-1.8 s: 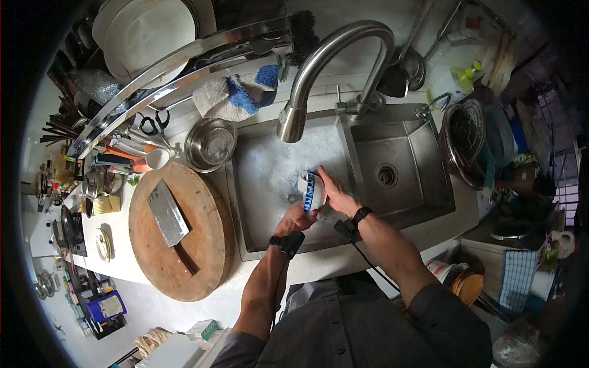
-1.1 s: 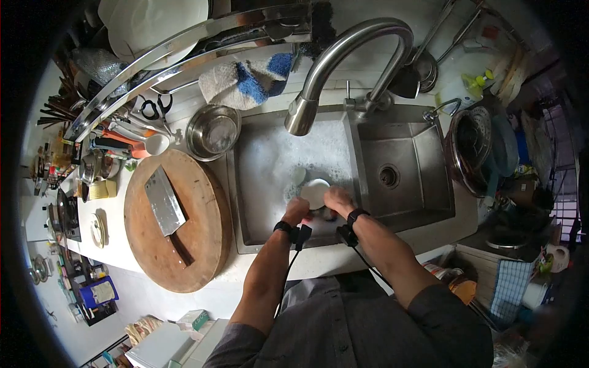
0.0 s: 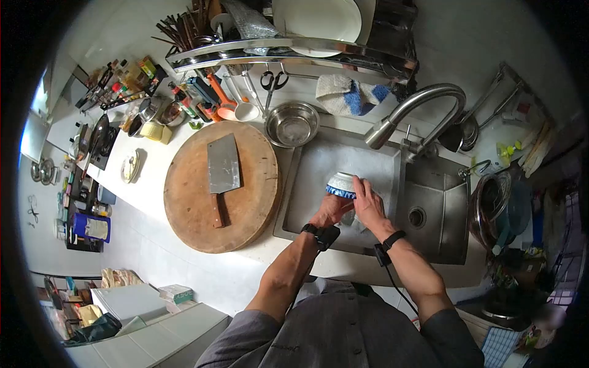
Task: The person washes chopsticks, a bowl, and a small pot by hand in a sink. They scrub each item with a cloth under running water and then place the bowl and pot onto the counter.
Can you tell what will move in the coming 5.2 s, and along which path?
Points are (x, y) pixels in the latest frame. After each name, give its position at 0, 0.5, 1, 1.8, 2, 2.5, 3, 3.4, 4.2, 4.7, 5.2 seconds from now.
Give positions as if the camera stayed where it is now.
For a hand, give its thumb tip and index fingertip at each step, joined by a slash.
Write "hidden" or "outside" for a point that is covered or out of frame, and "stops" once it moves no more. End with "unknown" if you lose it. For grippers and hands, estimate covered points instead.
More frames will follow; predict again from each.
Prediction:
white bowl with blue pattern: (342, 186) (331, 174) (262, 170) (255, 167) stops
white bowl with blue pattern: hidden hidden hidden hidden hidden hidden (341, 208) (354, 202) (356, 201) (346, 195) (358, 205)
wet blue and white dishcloth: hidden hidden hidden (359, 195) (359, 195) (356, 198) (352, 201) (356, 208) (358, 211) (344, 186) (363, 216)
left hand: (345, 186)/(349, 183) (325, 190)/(326, 182) (305, 197)/(310, 195) (324, 204)/(325, 203) (329, 205)/(335, 198) (335, 205)/(331, 207) (343, 210)/(347, 205) (354, 207)/(357, 201) (353, 208)/(356, 206) (347, 199)/(350, 193) (348, 212)/(351, 207)
right hand: (358, 198)/(359, 177) (345, 182)/(345, 165) (271, 170)/(271, 168) (351, 222)/(354, 212) (354, 228)/(354, 230) (367, 228)/(366, 229) (356, 199)/(356, 200) (358, 190)/(354, 191) (357, 186)/(353, 186) (344, 201)/(351, 186) (359, 195)/(359, 189)

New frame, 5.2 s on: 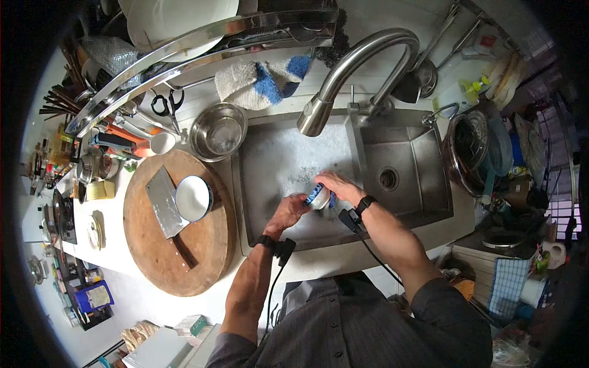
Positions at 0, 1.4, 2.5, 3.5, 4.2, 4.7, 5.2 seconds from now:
white bowl with blue pattern: (318, 196) (303, 191) (310, 198) (304, 186) stops
wet blue and white dishcloth: (329, 201) (308, 193) (312, 194) (313, 204) stops
left hand: (309, 208)/(312, 200) (299, 199)/(297, 191) (305, 205)/(303, 190) (306, 197)/(295, 181) (304, 199)/(298, 181) (305, 200)/(303, 183) (306, 198)/(298, 181)
right hand: (316, 184)/(315, 175) (312, 193)/(316, 191) (320, 194)/(322, 186) (313, 199)/(315, 203) (314, 199)/(318, 194) stops

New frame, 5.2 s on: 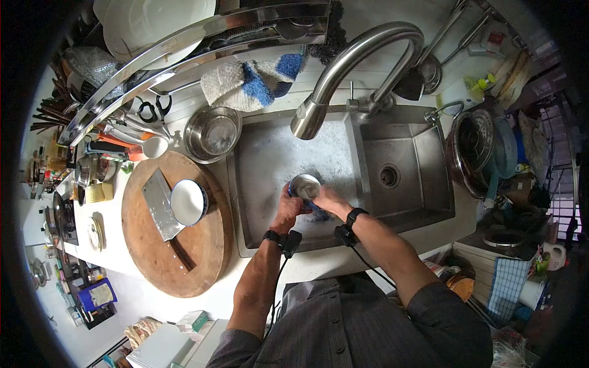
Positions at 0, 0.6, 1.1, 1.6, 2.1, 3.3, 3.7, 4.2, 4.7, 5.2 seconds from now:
white bowl with blue pattern: (304, 188) (297, 200) (297, 202) (299, 201) (301, 201) (314, 198) (310, 203) (304, 208) (305, 194) (308, 205)
wet blue and white dishcloth: (312, 199) (322, 173) (314, 176) (305, 180) (309, 190) (307, 183) (329, 185) (293, 188) (322, 214) (314, 189)
left hand: (304, 200)/(296, 181) (291, 194)/(294, 193) (300, 193)/(291, 185) (290, 184)/(298, 188) (295, 195)/(294, 190) (308, 203)/(313, 203) (303, 206)/(303, 203) (295, 203)/(293, 200) (295, 201)/(292, 187) (309, 219)/(305, 198)
right hand: (313, 199)/(318, 195) (332, 176)/(335, 171) (294, 199)/(293, 195) (301, 200)/(297, 194) (321, 196)/(318, 194) (311, 175)/(311, 180) (325, 186)/(330, 186) (302, 196)/(296, 190) (317, 197)/(320, 197) (319, 196)/(322, 190)

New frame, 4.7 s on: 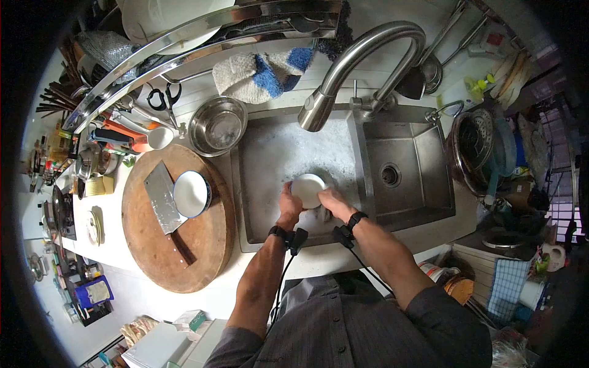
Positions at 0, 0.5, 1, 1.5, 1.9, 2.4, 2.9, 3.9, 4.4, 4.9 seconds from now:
white bowl with blue pattern: (307, 190) (310, 201) (308, 197) (306, 194) (317, 195) (316, 194) (307, 180) (263, 175) (191, 190) (189, 194)
wet blue and white dishcloth: (324, 211) (316, 185) (310, 178) (326, 198) (333, 203) (339, 209) hidden hidden hidden hidden
left hand: (297, 197)/(295, 183) (311, 215)/(308, 194) (300, 181)/(307, 185) (298, 192)/(291, 183) (300, 198)/(301, 195) (303, 209)/(300, 207) (298, 194)/(300, 191) (281, 208)/(278, 195) (269, 210)/(268, 200) (274, 204)/(274, 202)
right hand: (320, 193)/(322, 193) (322, 191)/(325, 186) (308, 192)/(307, 192) (322, 188)/(333, 188) (329, 194)/(334, 196) (335, 196)/(337, 196) (324, 185)/(328, 183) (279, 178)/(281, 172) (194, 193)/(194, 176) (236, 178)/(241, 163)

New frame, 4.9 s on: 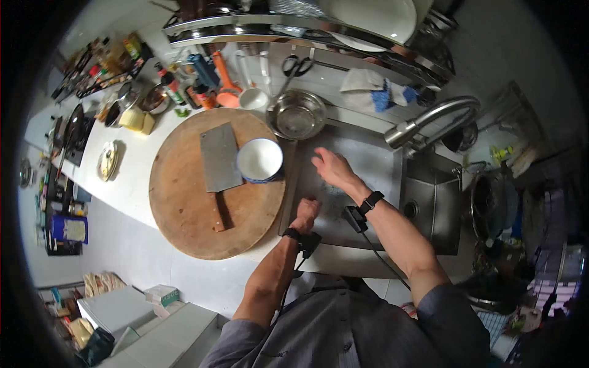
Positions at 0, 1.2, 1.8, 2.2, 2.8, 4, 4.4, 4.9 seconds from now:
white bowl with blue pattern: hidden hidden hidden (351, 197) (352, 193) stops
wet blue and white dishcloth: hidden (362, 222) (366, 186) (361, 190) (357, 187) (357, 195) stops
left hand: (319, 201)/(317, 200) (334, 191)/(333, 191) (332, 207)/(331, 204) (348, 212)/(345, 206) (346, 196)/(339, 188) (355, 191)/(351, 180) (351, 196)/(345, 183) (353, 196)/(350, 186)
right hand: (315, 162)/(318, 153) (366, 219)/(365, 219) (366, 196)/(368, 188) (365, 192)/(368, 185) (361, 193)/(365, 193) (356, 196)/(359, 196) stops

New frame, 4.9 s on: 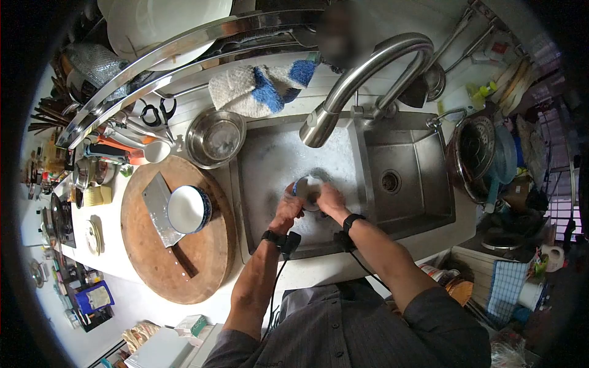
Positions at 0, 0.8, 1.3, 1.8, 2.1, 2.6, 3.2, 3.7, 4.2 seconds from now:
white bowl with blue pattern: (308, 192) (311, 193) (315, 192) (310, 187) (313, 196) (309, 193) (307, 206) (301, 199) (302, 201)
wet blue and white dishcloth: (314, 192) (317, 194) (320, 197) (319, 211) (318, 196) (318, 203) (312, 192) (301, 180) (316, 182)
left hand: (306, 201)/(302, 188) (307, 199)/(298, 181) (311, 198)/(302, 180) (312, 195)/(290, 181) (312, 200)/(300, 183) (309, 200)/(294, 184) (298, 205)/(300, 202) (297, 206)/(288, 190) (290, 185)/(295, 191)
right hand: (317, 196)/(323, 194) (318, 195)/(323, 196) (320, 196)/(326, 197) (317, 198)/(319, 201) (317, 199)/(325, 199) (318, 200)/(321, 200) (317, 191)/(323, 189) (308, 189)/(309, 183) (307, 206)/(307, 205)

